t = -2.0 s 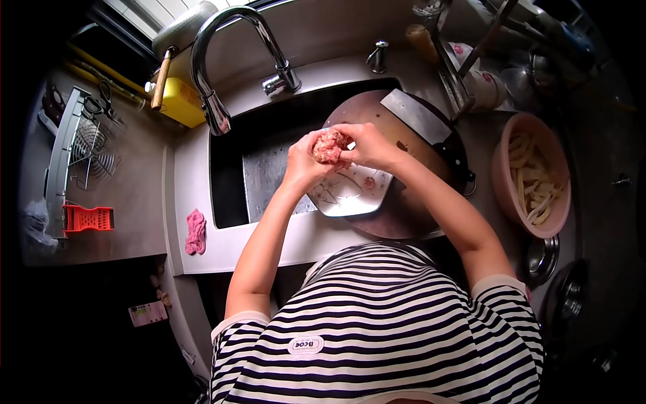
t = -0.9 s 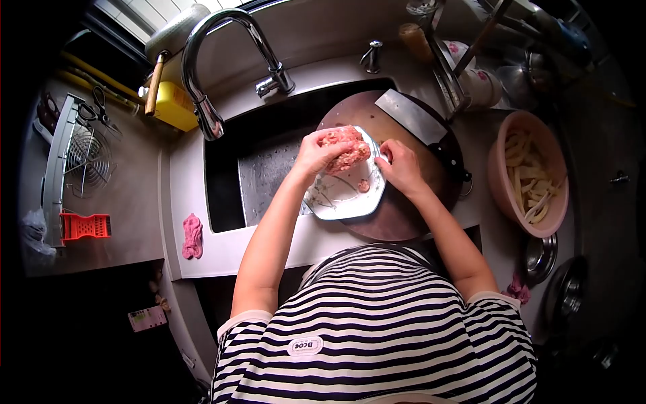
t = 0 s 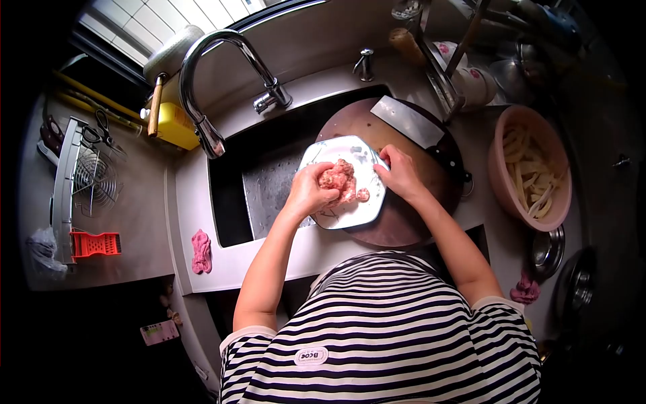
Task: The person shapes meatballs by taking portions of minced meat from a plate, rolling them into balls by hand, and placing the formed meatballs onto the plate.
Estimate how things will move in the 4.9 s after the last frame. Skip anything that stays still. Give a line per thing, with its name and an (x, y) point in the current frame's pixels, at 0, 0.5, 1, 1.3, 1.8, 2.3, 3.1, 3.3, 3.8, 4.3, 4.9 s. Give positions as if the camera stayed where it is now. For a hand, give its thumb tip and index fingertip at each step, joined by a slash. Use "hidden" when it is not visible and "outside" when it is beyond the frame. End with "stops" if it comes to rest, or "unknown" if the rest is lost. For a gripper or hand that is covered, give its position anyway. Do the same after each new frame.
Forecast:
large lump of minced meat: (338, 182) (333, 154) (319, 172) (323, 175) (324, 172) (324, 173) (320, 172) stops
left hand: (335, 191)/(330, 168) (336, 161)/(329, 140) (320, 189)/(307, 157) (318, 189)/(313, 164) (326, 178)/(312, 153) (318, 173)/(316, 167) (307, 165)/(315, 158) (305, 167)/(309, 155) (289, 171)/(341, 151) (274, 177)/(332, 154) (281, 172)/(320, 149)
right hand: (377, 166)/(384, 158) (377, 166)/(384, 158) (376, 171)/(379, 160) (367, 200)/(367, 194) (326, 163)/(319, 156) (325, 172)/(320, 166) (319, 183)/(306, 173) (319, 182)/(301, 171) (317, 162)/(307, 159) (310, 178)/(303, 166) (310, 193)/(304, 161)

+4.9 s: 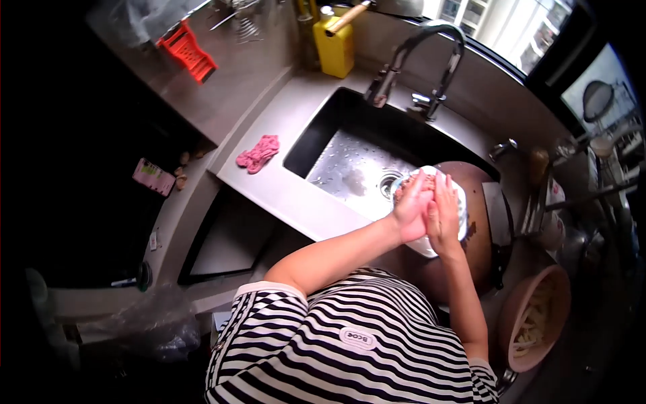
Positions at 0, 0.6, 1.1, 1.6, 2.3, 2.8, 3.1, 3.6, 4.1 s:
left hand: (421, 168)/(456, 181) (422, 166)/(450, 181) (428, 173)/(420, 197) (438, 182)/(463, 219) (438, 175)/(433, 204) (443, 180)/(455, 202) (436, 190)/(452, 210) (443, 178)/(470, 210) (442, 200)/(453, 218)
right hand: (426, 203)/(437, 177) (415, 213)/(428, 180) (474, 197)/(463, 181) (451, 200)/(448, 210) (486, 209)/(459, 205) (511, 227)/(490, 234) (456, 236)/(453, 218) (476, 222)/(456, 213) (459, 223)/(445, 221)

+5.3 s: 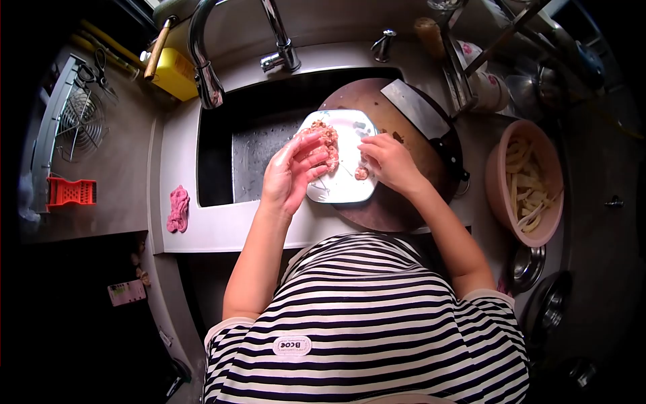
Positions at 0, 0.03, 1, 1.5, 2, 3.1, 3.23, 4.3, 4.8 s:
small meatball: (361, 174) (361, 174) (337, 167) hidden hidden hidden hidden hidden (319, 188)
left hand: (295, 138)/(315, 136) (295, 139)/(314, 137) (295, 138)/(334, 154) (329, 154)/(354, 164) (309, 141)/(317, 173) (334, 160)/(365, 177) (330, 158)/(357, 170) (318, 154)/(346, 164) (310, 178)/(326, 171)
right hand: (367, 157)/(363, 151) (366, 161)/(364, 155) (353, 171)/(349, 159) (388, 130)/(378, 160) (377, 144)/(348, 156) (378, 149)/(374, 177) (356, 174)/(346, 181) (375, 146)/(367, 170) (334, 157)/(329, 146)

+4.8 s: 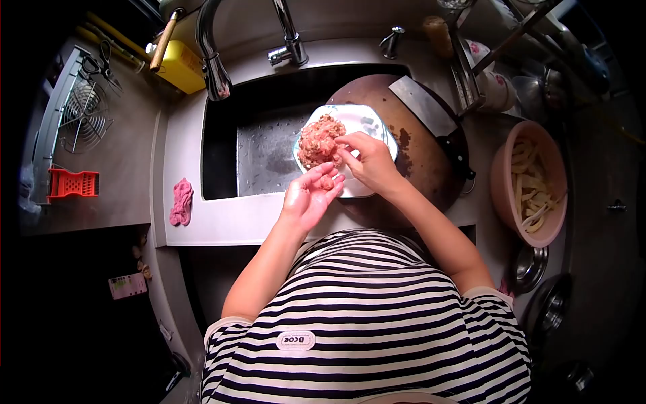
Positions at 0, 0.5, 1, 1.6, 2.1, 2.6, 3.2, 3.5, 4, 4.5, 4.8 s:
small meatball: (326, 183) (327, 169) (325, 168) (335, 165) (336, 167) (339, 167) (336, 167) (323, 165) (298, 165) (311, 162) (300, 165)
left hand: (317, 172)/(333, 165) (324, 170)/(326, 159) (320, 167)/(327, 156) (331, 170)/(337, 157) (335, 165)/(341, 160) (336, 165)/(341, 158) (340, 167)/(343, 161) (320, 164)/(327, 155) (299, 164)/(307, 153) (317, 163)/(322, 153) (304, 169)/(310, 153)
right hand: (342, 152)/(338, 140) (333, 149)/(331, 147) (338, 173)/(324, 162) (342, 170)/(337, 157) (347, 179)/(340, 164) (350, 175)/(345, 151) (345, 172)/(343, 162) (349, 154)/(346, 149) (322, 149)/(313, 136) (327, 170)/(323, 162) (323, 144)/(319, 137)

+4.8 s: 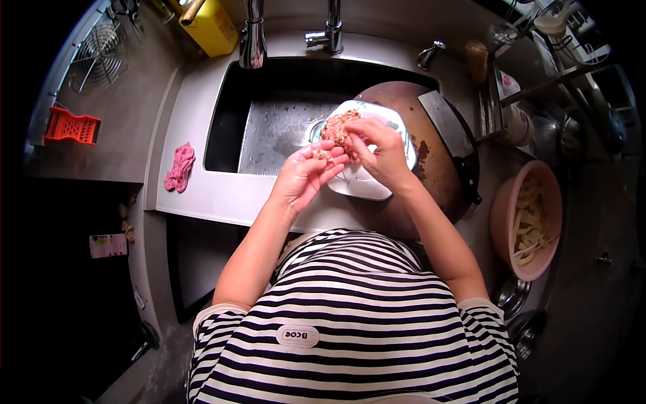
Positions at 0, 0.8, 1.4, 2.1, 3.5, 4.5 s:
left hand: (325, 160)/(334, 145) (323, 130)/(380, 153) (334, 129)/(361, 141) (335, 130)/(371, 140) (331, 131)/(331, 171) (359, 117)/(392, 119)
right hand: (351, 140)/(349, 131) (370, 135)/(367, 149) (353, 174)/(348, 166) (364, 172)/(363, 151) (422, 154)/(381, 159) (363, 165)/(377, 118)

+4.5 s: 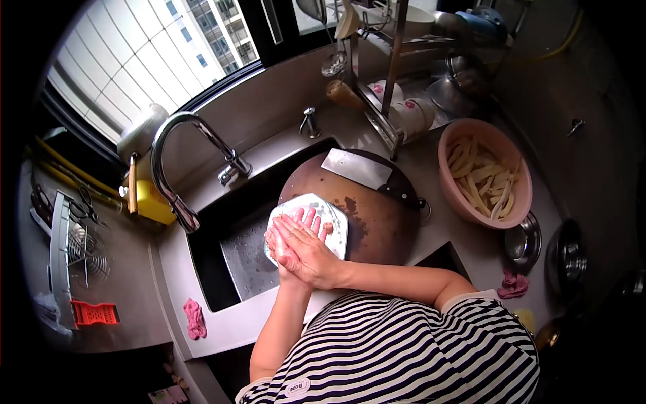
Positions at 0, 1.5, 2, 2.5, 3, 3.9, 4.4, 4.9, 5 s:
left hand: (269, 228)/(298, 208) (273, 233)/(303, 210) (280, 230)/(313, 212) (261, 233)/(298, 213) (267, 233)/(301, 216) (254, 247)/(288, 228) (254, 243)/(288, 222) (271, 243)/(299, 230) (272, 244)/(301, 245)
right hand: (280, 263)/(276, 223) (281, 304)/(261, 250) (276, 246)/(274, 198) (294, 268)/(289, 220) (279, 281)/(268, 238) (274, 254)/(271, 218) (279, 327)/(254, 282) (287, 257)/(273, 220) (313, 206)/(294, 187)

